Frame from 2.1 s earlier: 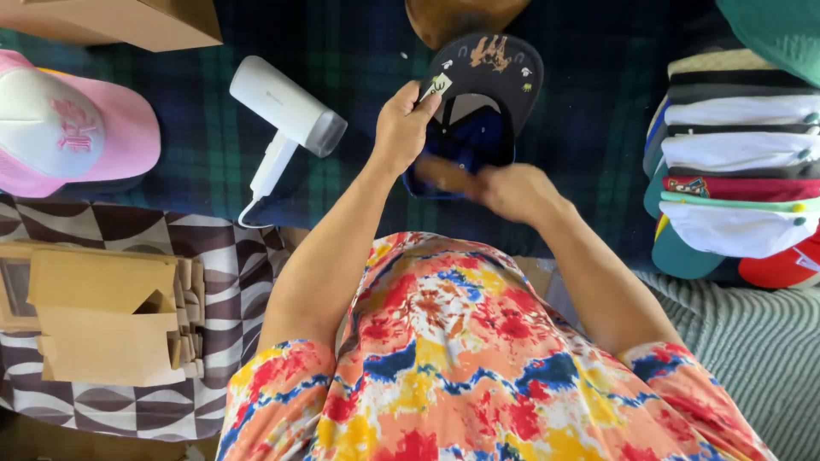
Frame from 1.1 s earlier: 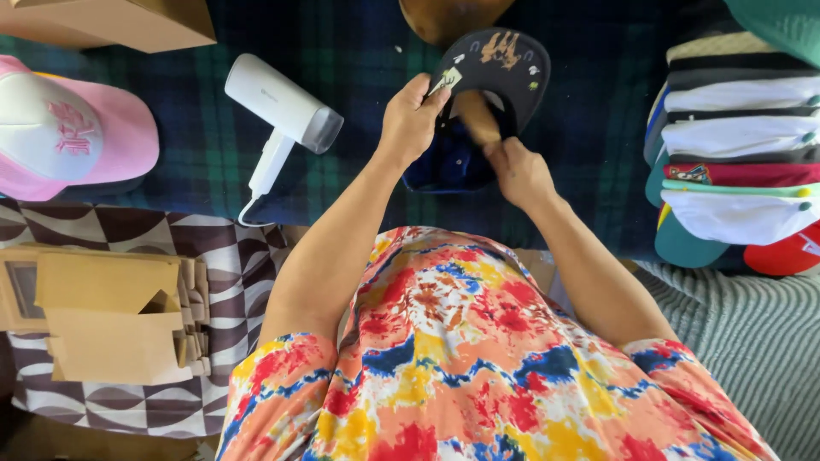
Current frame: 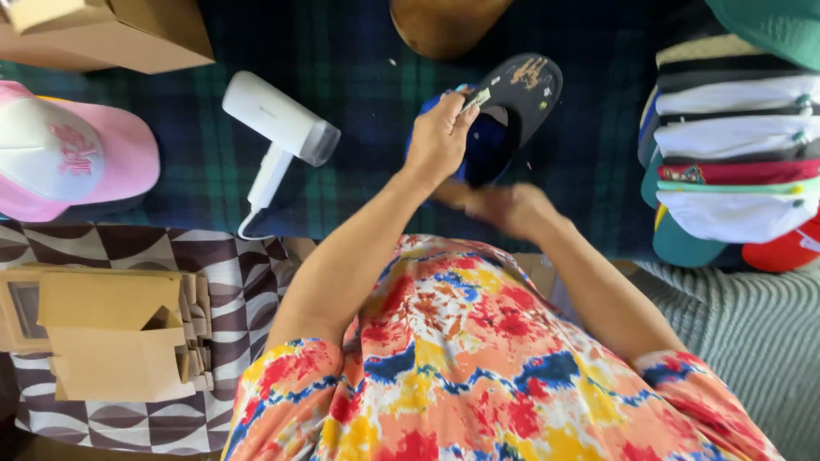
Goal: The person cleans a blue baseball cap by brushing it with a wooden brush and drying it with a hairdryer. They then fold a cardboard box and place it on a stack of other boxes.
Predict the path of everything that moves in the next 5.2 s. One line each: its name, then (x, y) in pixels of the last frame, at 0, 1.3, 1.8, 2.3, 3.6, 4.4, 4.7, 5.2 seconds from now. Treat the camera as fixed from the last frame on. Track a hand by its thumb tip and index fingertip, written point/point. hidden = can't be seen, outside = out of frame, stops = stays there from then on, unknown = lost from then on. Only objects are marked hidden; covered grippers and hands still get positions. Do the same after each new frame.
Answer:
blue baseball cap with black brim: (487, 132) (469, 127) (472, 138) (470, 136) (457, 139) (475, 166) (472, 167) (485, 153)
wooden brush: (459, 196) (469, 148) (435, 206) (486, 144) (545, 122) (514, 87) (490, 94) (420, 191)
left hand: (472, 109)/(466, 117) (459, 96)/(439, 106) (463, 98)/(456, 104) (472, 113)/(472, 98) (396, 128)/(386, 119) (438, 202)/(429, 185) stops
right hand: (471, 212)/(477, 202) (485, 177)/(499, 163) (456, 226)/(454, 221) (495, 175)/(493, 173) (546, 160)/(544, 162) (510, 121)/(504, 135) (500, 149)/(493, 159) (441, 203)/(460, 210)

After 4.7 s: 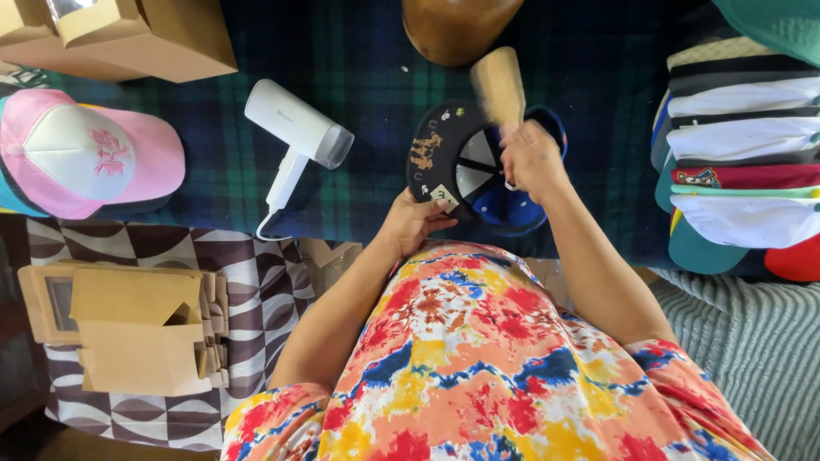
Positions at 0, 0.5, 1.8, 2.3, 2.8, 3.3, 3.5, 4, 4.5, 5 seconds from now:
blue baseball cap with black brim: (484, 169) (498, 155) (486, 166) (486, 147) (429, 110) (458, 147) (445, 166) (463, 99) outside outside
wooden brush: (502, 96) (432, 191) (507, 142) (474, 181) (541, 181) (544, 177) (545, 175) (549, 170) stops
left hand: (448, 203)/(438, 187) (449, 206)/(440, 192) (431, 199)/(426, 168) (429, 195)/(424, 179) (383, 191)/(381, 176) (408, 245)/(421, 225) (369, 193)/(363, 159) (425, 48)/(433, 35) outside outside
right hand: (512, 150)/(505, 160) (453, 204)/(472, 212) (524, 166)/(516, 177) (494, 213)/(497, 203) (546, 206)/(543, 211) (521, 121)/(520, 112) (501, 139)/(501, 122) (513, 29)/(515, 17) outside outside

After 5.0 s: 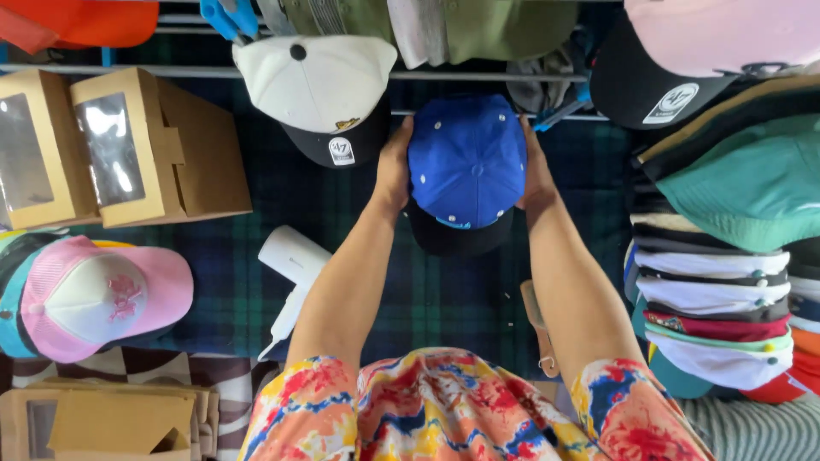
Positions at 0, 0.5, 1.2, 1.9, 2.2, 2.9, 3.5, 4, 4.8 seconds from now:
blue baseball cap with black brim: (465, 169) (451, 295) (451, 282) (451, 279) (452, 278) (454, 288) (456, 280) (447, 305) (436, 315)
white handheld dryer: (293, 260) (293, 260) (293, 260) (293, 260) (293, 260) (293, 260) (307, 253) (340, 281) (520, 265)
left hand: (418, 110)/(420, 110) (402, 247)/(410, 235) (378, 280)/(382, 276) (403, 322)/(401, 316) (405, 326)/(399, 317) (413, 343)/(400, 324) (318, 291)/(305, 276) (343, 310)/(323, 310) (482, 281)/(477, 250)
right hand: (511, 118)/(499, 114) (494, 262)/(484, 242) (519, 283)/(508, 280) (472, 333)/(478, 322) (511, 312)/(509, 298) (502, 237)/(482, 230) (548, 312)/(552, 304) (462, 365)/(463, 349) (453, 354)/(445, 342)

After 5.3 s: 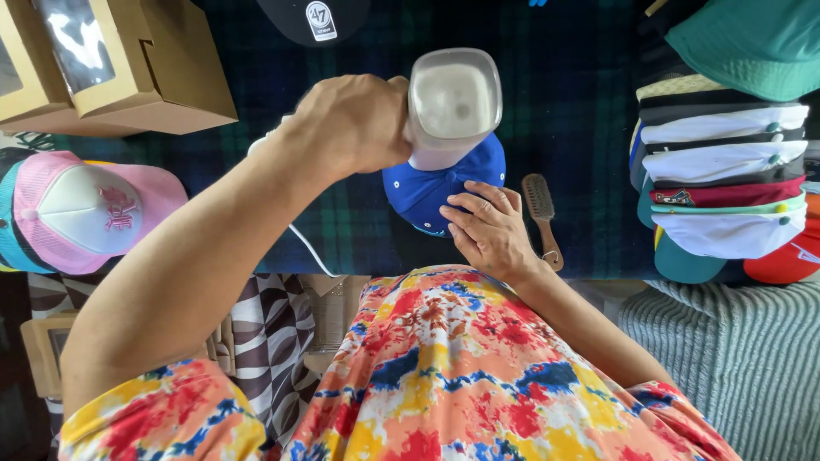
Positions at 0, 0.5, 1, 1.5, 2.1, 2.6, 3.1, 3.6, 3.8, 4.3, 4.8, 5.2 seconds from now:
blue baseball cap with black brim: (436, 190) (430, 195) (430, 196) (435, 190) (442, 173) (441, 176) (438, 193) (435, 198) (451, 172) (435, 177) (434, 181) (440, 176)
white handheld dryer: (448, 110) (502, 109) (499, 110) (425, 108) (430, 45) (434, 44) (458, 88) (506, 101) (384, 142) (338, 151) (340, 172) (336, 196)
left hand: (403, 144)/(395, 111) (451, 121)/(449, 108) (447, 133)/(439, 111) (378, 148)/(371, 121) (402, 63)/(386, 75) (392, 73)/(392, 81) (404, 123)/(400, 114) (449, 132)/(439, 112) (370, 194)/(351, 178) (342, 193)/(343, 187) (355, 201)/(356, 198) (352, 223)/(336, 202)
right hand: (451, 223)/(443, 211) (452, 222)/(442, 212) (452, 223)/(443, 212) (452, 223)/(442, 211) (456, 224)/(445, 215) (455, 223)/(446, 213) (454, 224)/(444, 213) (452, 224)/(442, 210) (451, 227)/(442, 212) (459, 148)/(466, 111) (463, 150)/(470, 114) (468, 145)/(475, 113)

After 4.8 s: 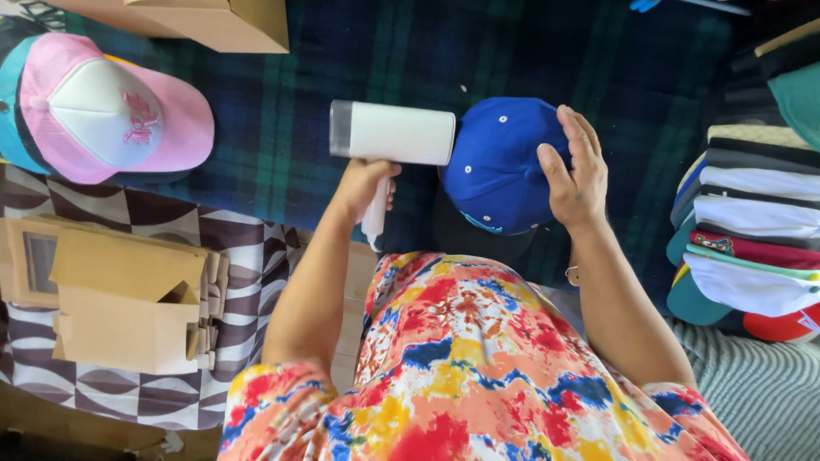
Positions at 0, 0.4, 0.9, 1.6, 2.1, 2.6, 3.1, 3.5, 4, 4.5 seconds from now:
blue baseball cap with black brim: (500, 172) (509, 168) (502, 198) (505, 168) (500, 166) (505, 168) (495, 209) (509, 188) (531, 195) (510, 177)
white handheld dryer: (391, 134) (401, 165) (524, 116) (390, 173) (400, 107) (485, 25) (617, 117) (522, 118) (696, 230) (660, 211)
left hand: (399, 169)/(397, 165) (409, 197)/(395, 170) (482, 160)/(456, 129) (393, 208)/(388, 202) (393, 144)/(391, 143) (455, 62)/(439, 69) (543, 138)/(540, 102) (476, 165)/(458, 126) (621, 289)/(636, 256) (516, 108)/(514, 90)
right hand: (543, 147)/(562, 112) (552, 144)/(567, 111) (558, 141)/(563, 115) (563, 138)/(571, 109) (565, 140)/(570, 112) (574, 134)/(567, 113) (587, 156)/(567, 147) (598, 158)/(574, 133) (601, 280)/(593, 214) (648, 271)/(637, 265)

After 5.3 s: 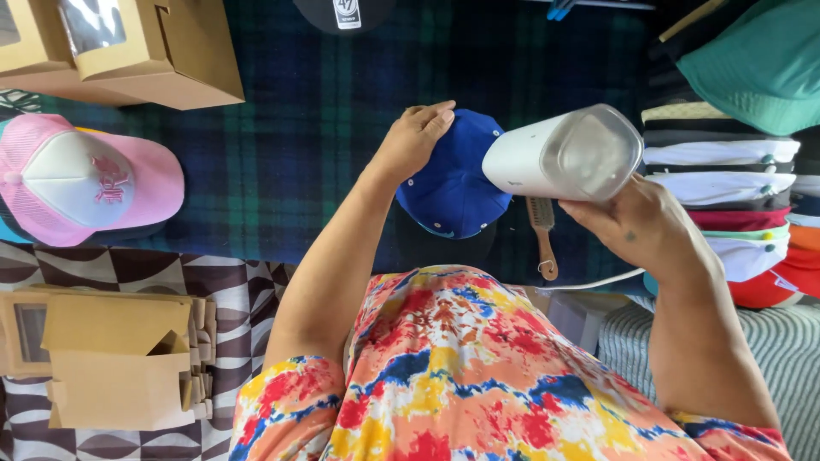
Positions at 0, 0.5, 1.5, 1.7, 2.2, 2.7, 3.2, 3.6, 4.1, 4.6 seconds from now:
blue baseball cap with black brim: (451, 182) (452, 183) (472, 167) (473, 166) (477, 175) (471, 172) (455, 186) (452, 178) stops
white handheld dryer: (561, 156) (548, 149) (562, 142) (582, 165) (467, 54) (560, 139) (550, 131) (566, 185) (521, 63) (563, 197)
left hand: (446, 111)/(454, 104) (444, 112)/(450, 104) (455, 165)/(452, 137) (455, 165)/(449, 132) (455, 166)/(424, 128) (461, 150)/(445, 110) (486, 104)/(481, 112) (473, 97)/(475, 114) (437, 80)/(443, 103) (455, 107)/(450, 112)
right hand: (571, 209)/(589, 199) (558, 202)/(581, 190) (569, 166)/(562, 174) (579, 193)/(575, 198) (486, 100)/(515, 74) (567, 163)/(560, 173) (539, 171)/(574, 178) (566, 237)/(589, 221) (541, 92)/(547, 85) (556, 225)/(552, 224)

